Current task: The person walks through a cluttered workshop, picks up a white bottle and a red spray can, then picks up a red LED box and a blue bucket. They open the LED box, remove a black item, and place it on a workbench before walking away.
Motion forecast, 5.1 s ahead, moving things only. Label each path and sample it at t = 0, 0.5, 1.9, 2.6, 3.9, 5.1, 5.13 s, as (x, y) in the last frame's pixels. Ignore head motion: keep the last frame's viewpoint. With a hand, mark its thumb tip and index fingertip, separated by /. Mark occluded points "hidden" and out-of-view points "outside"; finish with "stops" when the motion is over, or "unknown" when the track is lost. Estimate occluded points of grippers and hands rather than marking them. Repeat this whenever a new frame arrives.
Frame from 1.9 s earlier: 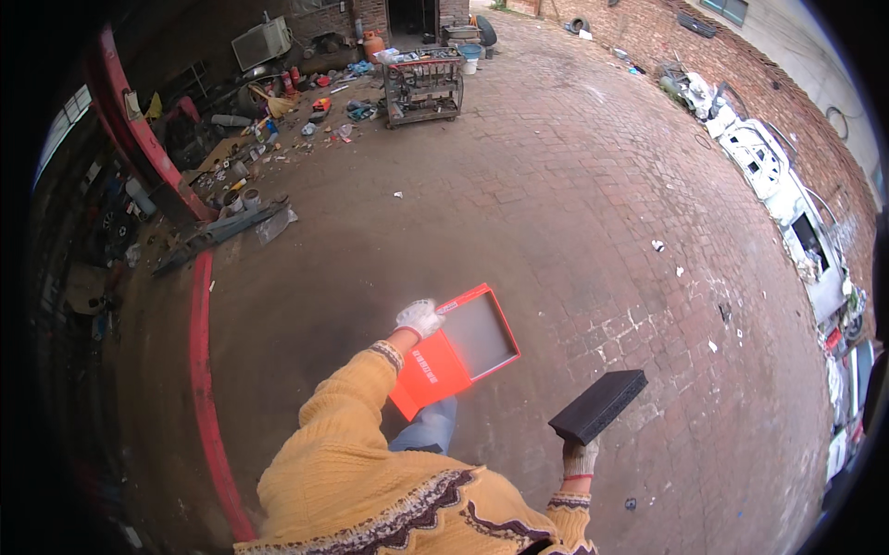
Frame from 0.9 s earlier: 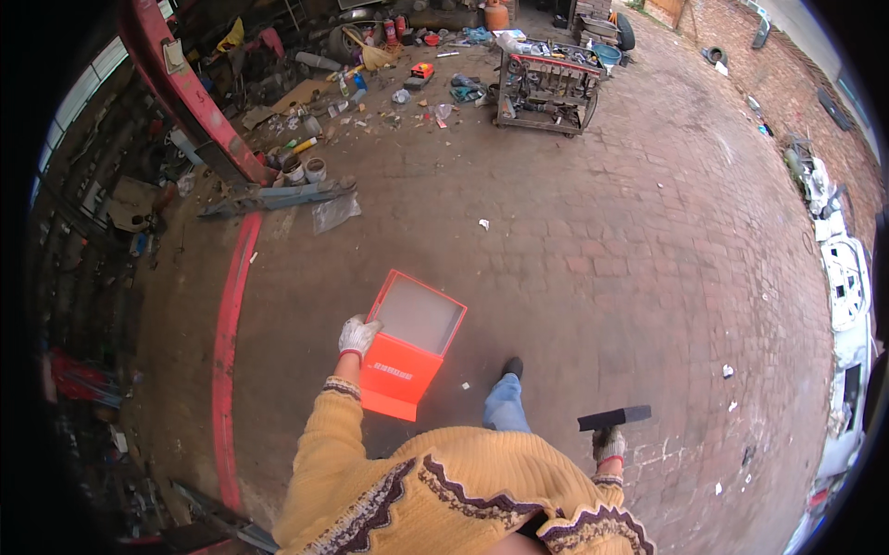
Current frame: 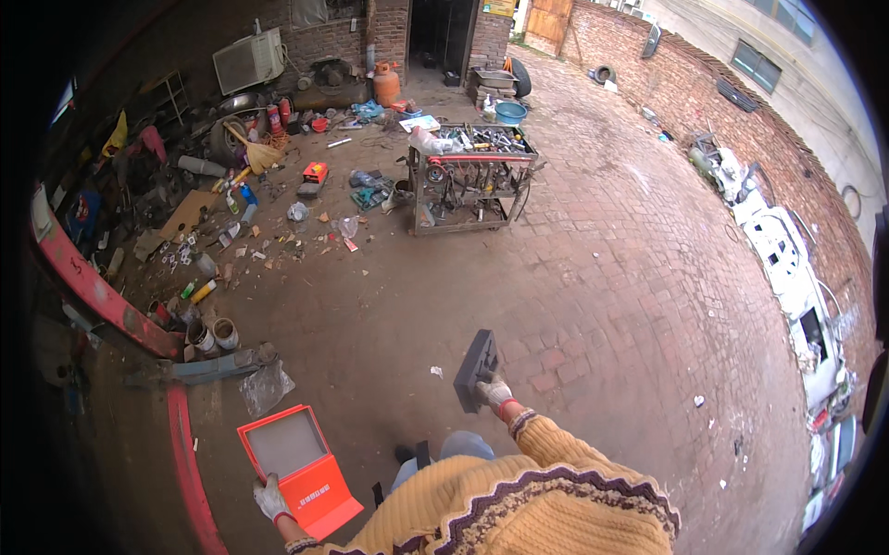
red cardboard box with hinged lid: (299, 465) (263, 361) (325, 245) (332, 299) (410, 325) (445, 335) (450, 342)
black foam insert: (476, 369) (394, 304) (280, 269) (280, 269) (280, 269) hidden hidden
left hand: (271, 473)/(261, 473) (237, 364)/(224, 364) (331, 223)/(337, 215) (346, 274)/(355, 266) (380, 288)/(394, 283) (474, 321)/(477, 323) (481, 334)/(485, 335)
right hand: (477, 382)/(477, 369) (376, 291)/(380, 284) (348, 259)/(356, 264) (355, 331)/(362, 335) (459, 349)/(455, 350) (466, 371)/(498, 389) (468, 370)/(500, 383)

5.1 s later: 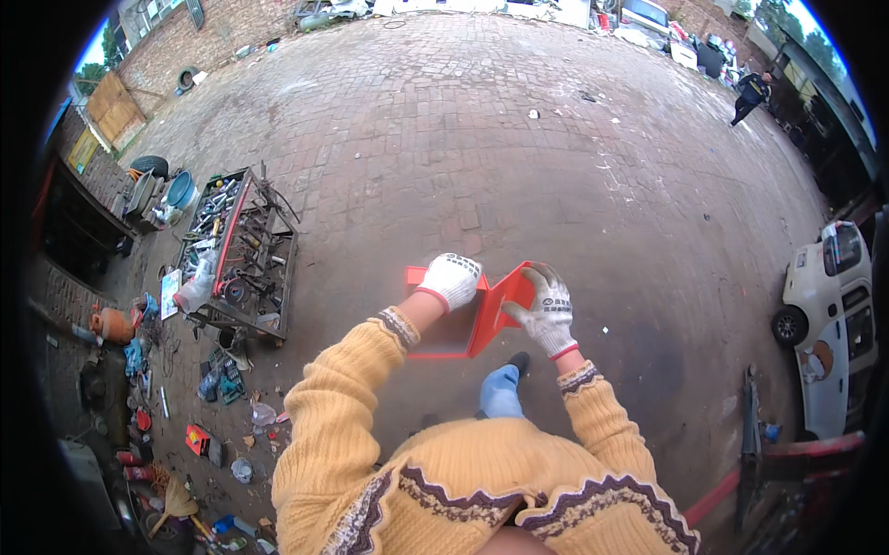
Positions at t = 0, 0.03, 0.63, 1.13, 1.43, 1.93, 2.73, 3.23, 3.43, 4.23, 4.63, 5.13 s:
red cardboard box with hinged lid: (469, 319) (478, 315) (630, 253) (673, 170) (652, 139) (650, 141) (612, 112) (622, 90) (619, 88) (622, 88) (614, 91) (601, 111)
small thin dark tool: hidden hidden hidden hidden hidden hidden hidden hidden hidden (676, 72) (657, 59) (633, 67)
left hand: (461, 284)/(461, 282) (477, 279)/(477, 277) (631, 230)/(638, 225) (660, 144)/(680, 145) (651, 114)/(668, 118) (653, 129)/(656, 130) (598, 95)/(592, 97) (608, 75)/(601, 77) (606, 75)/(599, 76) (612, 77)/(605, 78) (604, 81)/(595, 85) (596, 106)/(585, 115)
right hand: (516, 303)/(541, 275) (516, 300)/(537, 271) (641, 257)/(660, 252) (701, 168)/(706, 173) (684, 140)/(688, 145) (672, 130)/(676, 124) (693, 123)/(692, 124) (695, 94)/(694, 97) (698, 88)/(692, 93) (677, 74)/(674, 73) (661, 61)/(656, 61) (636, 68)/(633, 68)

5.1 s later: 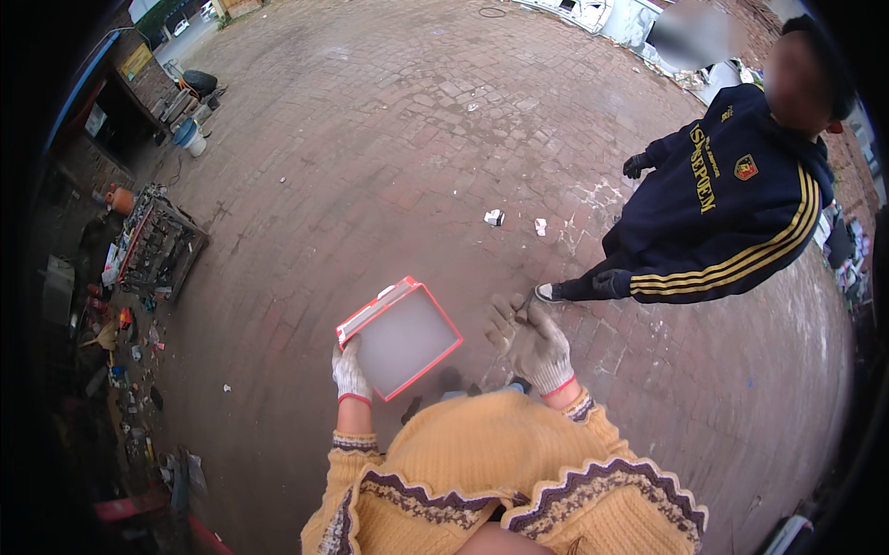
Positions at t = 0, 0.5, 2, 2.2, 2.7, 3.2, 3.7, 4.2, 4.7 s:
red cardboard box with hinged lid: (401, 337) (387, 364) (354, 518) (359, 544) outside outside outside outside outside
small thin dark tool: (526, 304) (482, 305) (348, 480) (330, 507) (266, 550) outside outside hidden hidden
left hand: (355, 335)/(347, 332) (342, 380)/(336, 376) (344, 546)/(343, 544) outside outside outside outside outside outside
right hand: (538, 310)/(520, 307) (472, 336)/(462, 320) (353, 485)/(337, 485) (336, 511)/(322, 509) outside/(265, 554) outside outside outside outside

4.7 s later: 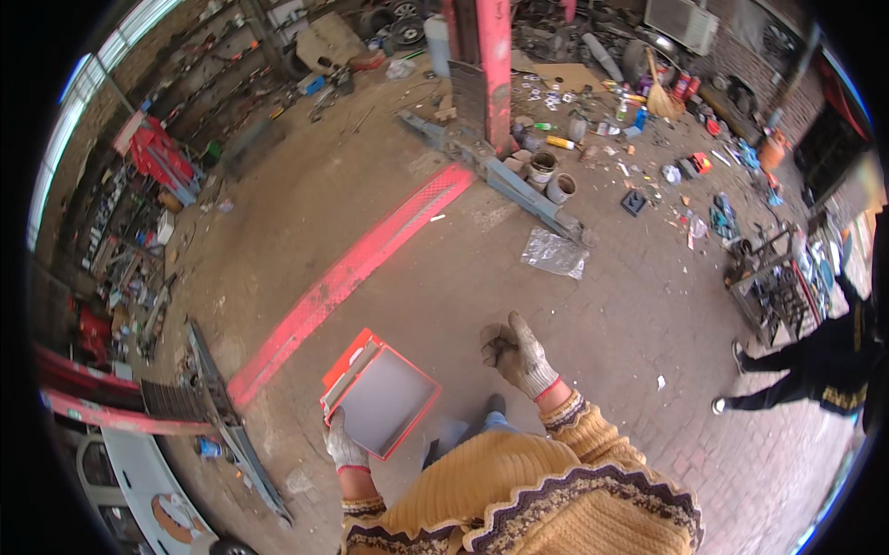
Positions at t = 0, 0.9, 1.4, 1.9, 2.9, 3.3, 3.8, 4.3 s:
red cardboard box with hinged lid: (379, 394) (358, 223) (311, 174) (296, 147) (307, 146) (305, 138) (298, 142) (300, 133)
left hand: (337, 410)/(333, 400) (330, 238)/(323, 233) (284, 180)/(284, 180) (272, 159)/(273, 161) (293, 138)/(293, 139) (291, 130)/(292, 129) stops
right hand: (514, 317)/(488, 337) (387, 209)/(399, 199) (336, 160)/(341, 158) (313, 133)/(321, 136) (371, 54)/(358, 59) (374, 48)/(364, 51) (378, 50)/(368, 54) (380, 54)/(371, 59)

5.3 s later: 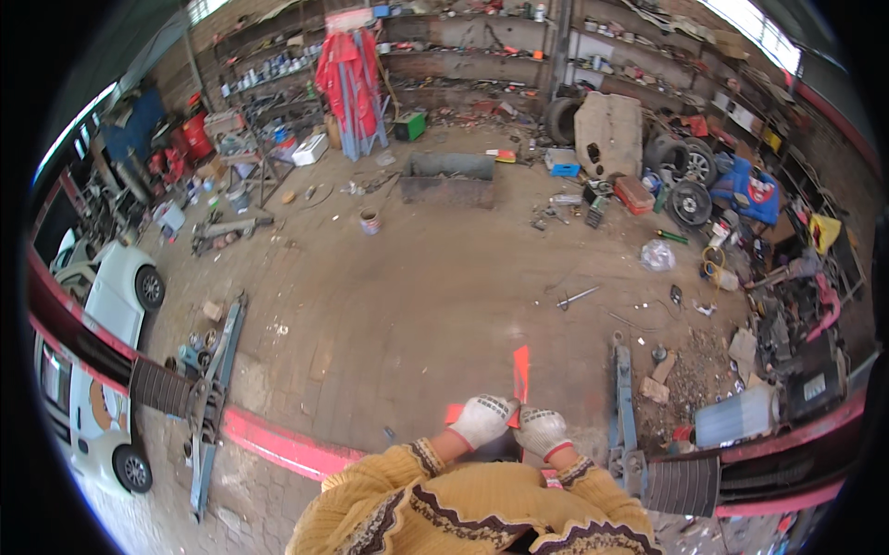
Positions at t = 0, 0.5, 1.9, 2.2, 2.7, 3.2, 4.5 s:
red cardboard box with hinged lid: (508, 409) (512, 350) (523, 222) (528, 203) (517, 197) (501, 205) (537, 195)
left hand: (504, 415)/(506, 409) (517, 366)/(524, 360) (523, 207)/(526, 208) (526, 193)/(528, 193) (507, 172)/(501, 174) (525, 196)/(523, 198) (524, 187)/(514, 167)
right hand: (514, 425)/(521, 421) (536, 379)/(537, 365) (544, 225)/(550, 223) (556, 209)/(552, 207) (547, 218)/(549, 208) (535, 215)/(541, 217) (546, 207)/(548, 212)

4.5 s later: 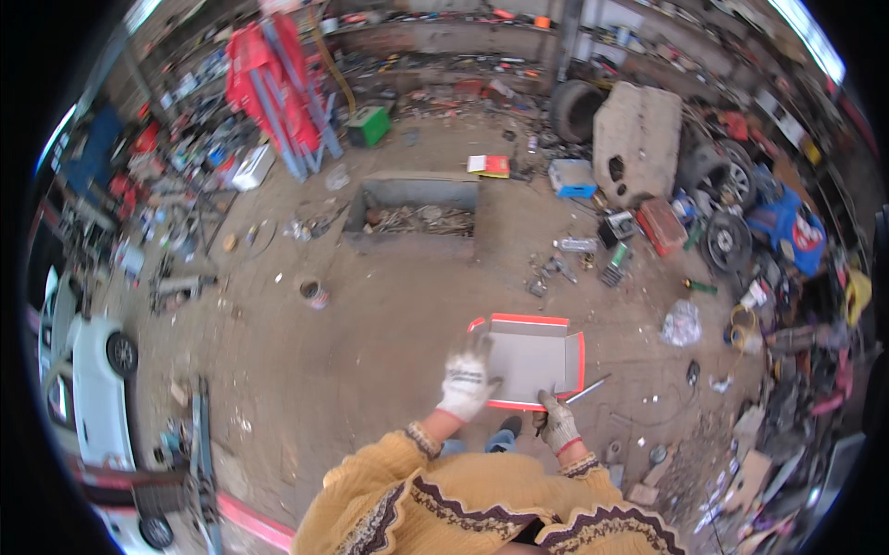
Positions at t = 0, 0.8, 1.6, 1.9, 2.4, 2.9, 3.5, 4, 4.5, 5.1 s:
red cardboard box with hinged lid: (528, 362) (624, 399) (712, 362) (728, 349) (735, 316) (755, 261) (725, 203) (713, 174) (815, 152) hidden
left hand: (503, 380)/(488, 337) (599, 385)/(589, 393) (638, 293)/(634, 295) (628, 249)/(624, 251) (659, 223)/(654, 228) (697, 212)/(691, 216) (681, 184)/(676, 187) (669, 168)/(662, 170) (712, 183)/(702, 187) (719, 208)/(711, 210)
right hand: (540, 396)/(542, 400) (624, 434)/(624, 442) (708, 382)/(702, 375) (727, 369)/(720, 363) (741, 331)/(735, 325) (758, 275)/(755, 276) (733, 213)/(733, 217) (726, 185)/(726, 187) (795, 153)/(793, 152) (712, 196)/(704, 192)

